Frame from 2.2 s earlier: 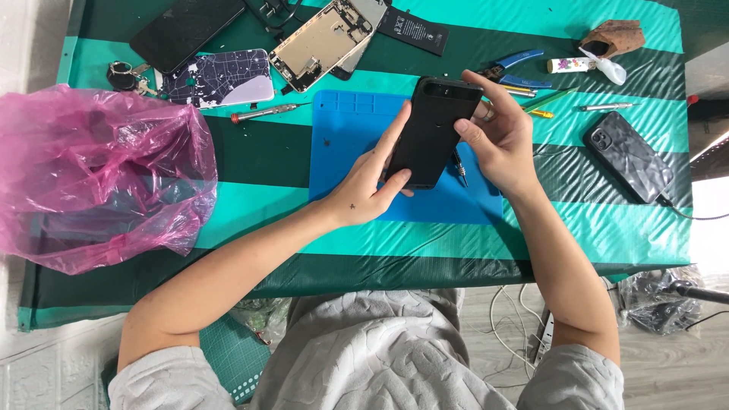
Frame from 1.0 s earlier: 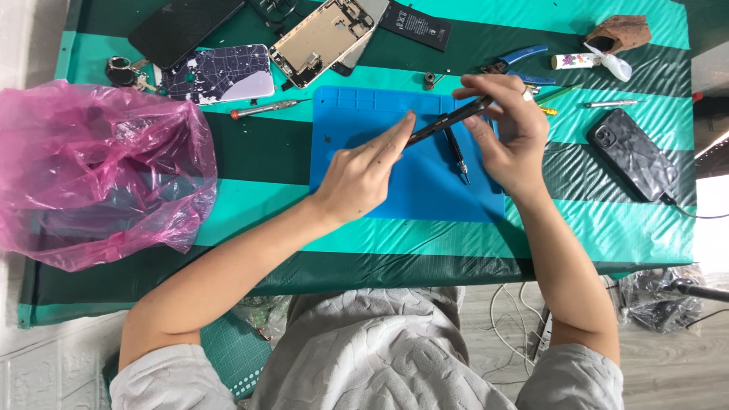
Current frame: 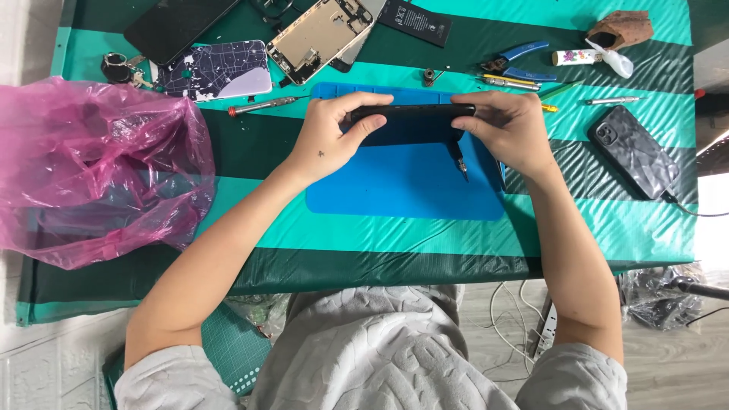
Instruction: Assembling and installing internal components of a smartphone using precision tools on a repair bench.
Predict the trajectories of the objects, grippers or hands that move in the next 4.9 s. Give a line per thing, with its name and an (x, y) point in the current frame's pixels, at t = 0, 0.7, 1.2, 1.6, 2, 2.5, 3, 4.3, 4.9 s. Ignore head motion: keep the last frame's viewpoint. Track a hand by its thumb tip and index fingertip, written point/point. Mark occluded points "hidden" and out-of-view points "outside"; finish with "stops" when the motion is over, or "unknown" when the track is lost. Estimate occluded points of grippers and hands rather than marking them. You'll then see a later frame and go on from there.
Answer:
smartphone body with screen and circuit boards: (412, 121) (426, 117) (420, 122) (414, 130) (407, 125) (408, 137) (420, 152) (424, 115) (429, 106)
black phone back cover: (412, 125) (426, 123) (419, 124) (413, 125) (407, 127) (409, 141) (420, 153) (424, 116) (429, 106)
left hand: (380, 115)/(393, 100) (386, 130)/(403, 121) (391, 137)/(405, 131) (402, 152)/(414, 143) (389, 134)/(391, 97) (378, 135)/(385, 125) (394, 155)/(403, 144) (384, 121)/(382, 92) (378, 107)/(380, 83)
right hand: (456, 124)/(456, 99) (453, 130)/(459, 112) (440, 135)/(437, 122) (428, 138)/(418, 123) (442, 139)/(438, 126) (412, 155)/(409, 142) (421, 162)/(421, 141) (444, 129)/(451, 110) (458, 124)/(471, 105)

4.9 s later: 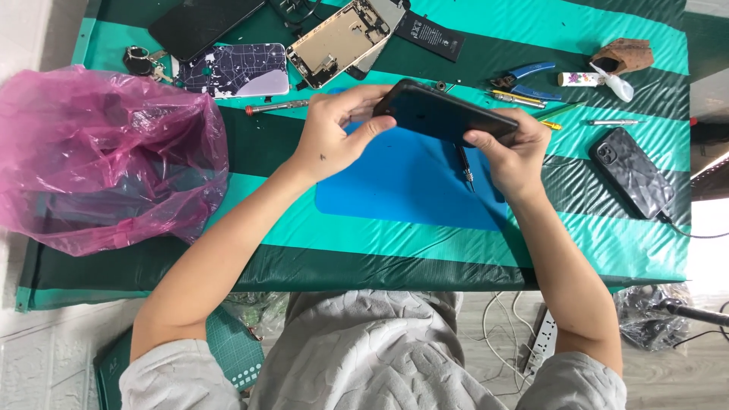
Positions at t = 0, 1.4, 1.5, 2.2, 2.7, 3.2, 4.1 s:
smartphone body with screen and circuit boards: (444, 115) (434, 128) (433, 130) (432, 160) (423, 149) (416, 153) (396, 152)
black phone back cover: (444, 115) (434, 128) (434, 130) hidden hidden hidden hidden
left hand: (398, 113)/(402, 90) (398, 120)/(394, 81) (399, 120)/(399, 90) (418, 164)/(431, 158) (405, 125)/(415, 122) (403, 183)/(416, 126) (372, 176)/(383, 144)
right hand: (469, 135)/(482, 118) (451, 146)/(440, 141) (448, 146)/(441, 139) (434, 168)/(432, 155) (445, 159)/(448, 123) (427, 166)/(428, 134) (421, 181)/(420, 142)

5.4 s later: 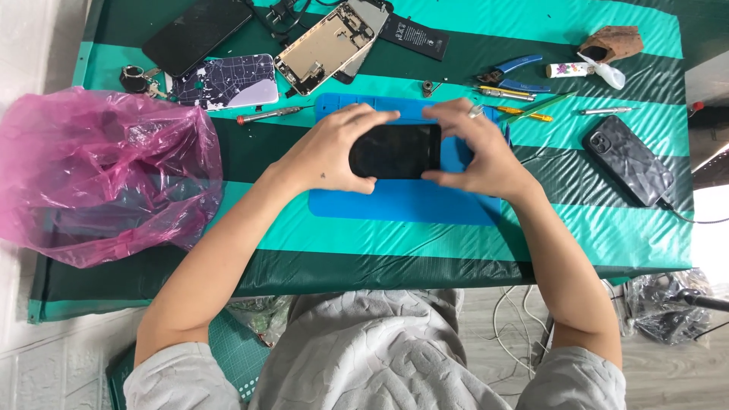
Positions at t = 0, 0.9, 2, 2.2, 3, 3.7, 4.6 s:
smartphone body with screen and circuit boards: (393, 151) (370, 98) (384, 154) (386, 154) (395, 157) (396, 156) (404, 161)
black phone back cover: hidden (388, 157) (505, 55) stops
black precision screwdriver: (449, 159) (449, 159) (449, 159) (449, 159) (454, 121) (457, 115) (459, 122)
left hand: (370, 181)/(397, 119) (354, 102)/(387, 88) (387, 204)/(383, 109) (385, 191)/(390, 120) (397, 180)/(401, 146) (399, 184)/(397, 149) (384, 186)/(405, 144)
right hand: (422, 181)/(422, 111) (408, 191)/(409, 152) (508, 86)/(534, 76) (478, 100)/(492, 86) (454, 121)/(470, 88) (458, 109)/(483, 86) (457, 123)/(474, 93)

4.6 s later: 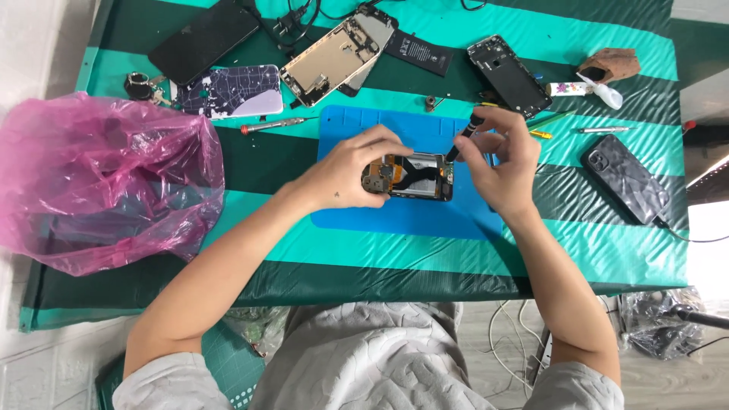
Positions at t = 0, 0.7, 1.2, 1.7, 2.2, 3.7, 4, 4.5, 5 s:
black precision screwdriver: (462, 139) (450, 149) (426, 141) (472, 125) (451, 158) (462, 167) (461, 162) (462, 140) (432, 158)
left hand: (386, 199)/(408, 159) (394, 198)/(405, 146) (396, 199)/(401, 138) (393, 207)/(406, 158) (392, 206)/(403, 164) (381, 204)/(401, 167) (380, 203)/(399, 167) (380, 202)/(395, 164) (382, 207)/(395, 156)
right hand: (460, 140)/(477, 111) (442, 155)/(469, 140) (429, 142)/(445, 130) (482, 128)/(470, 106) (449, 166)/(432, 161) (438, 185)/(439, 168) (439, 178)/(440, 171) (459, 145)/(437, 142) (419, 165)/(429, 151)

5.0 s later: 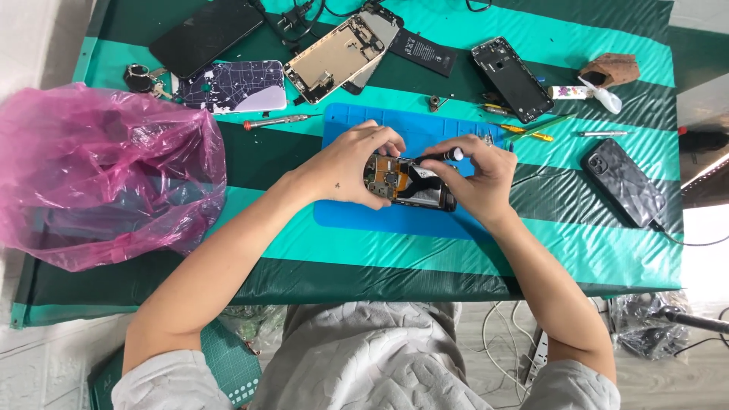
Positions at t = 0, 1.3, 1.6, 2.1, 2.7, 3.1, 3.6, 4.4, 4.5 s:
black precision screwdriver: (439, 157) (426, 145) (426, 146) (421, 147) hidden hidden hidden hidden hidden
left hand: (385, 205)/(400, 154) (392, 210)/(414, 136) (392, 210)/(413, 138) (392, 210)/(414, 137) (398, 198)/(412, 156) (400, 195)/(396, 187) (400, 195)/(401, 194) stops
right hand: (424, 163)/(435, 150) (425, 144)/(435, 120) (425, 145)/(434, 119) (424, 147)/(431, 120) (421, 172)/(434, 142) (417, 179)/(423, 156) (414, 179)/(422, 155) (407, 184)/(408, 166) (407, 181)/(406, 161)

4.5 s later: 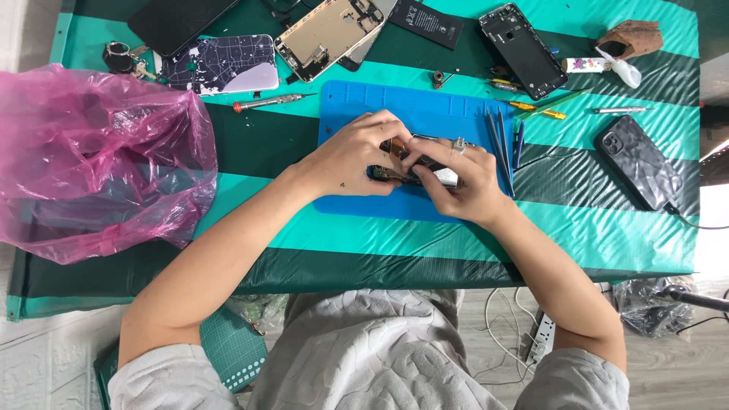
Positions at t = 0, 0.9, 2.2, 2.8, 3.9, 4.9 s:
right hand: (408, 165)/(406, 145) (412, 170)/(411, 145) (425, 161)/(429, 133) (418, 164)/(418, 140) (411, 169)/(408, 148) (422, 161)/(432, 123)

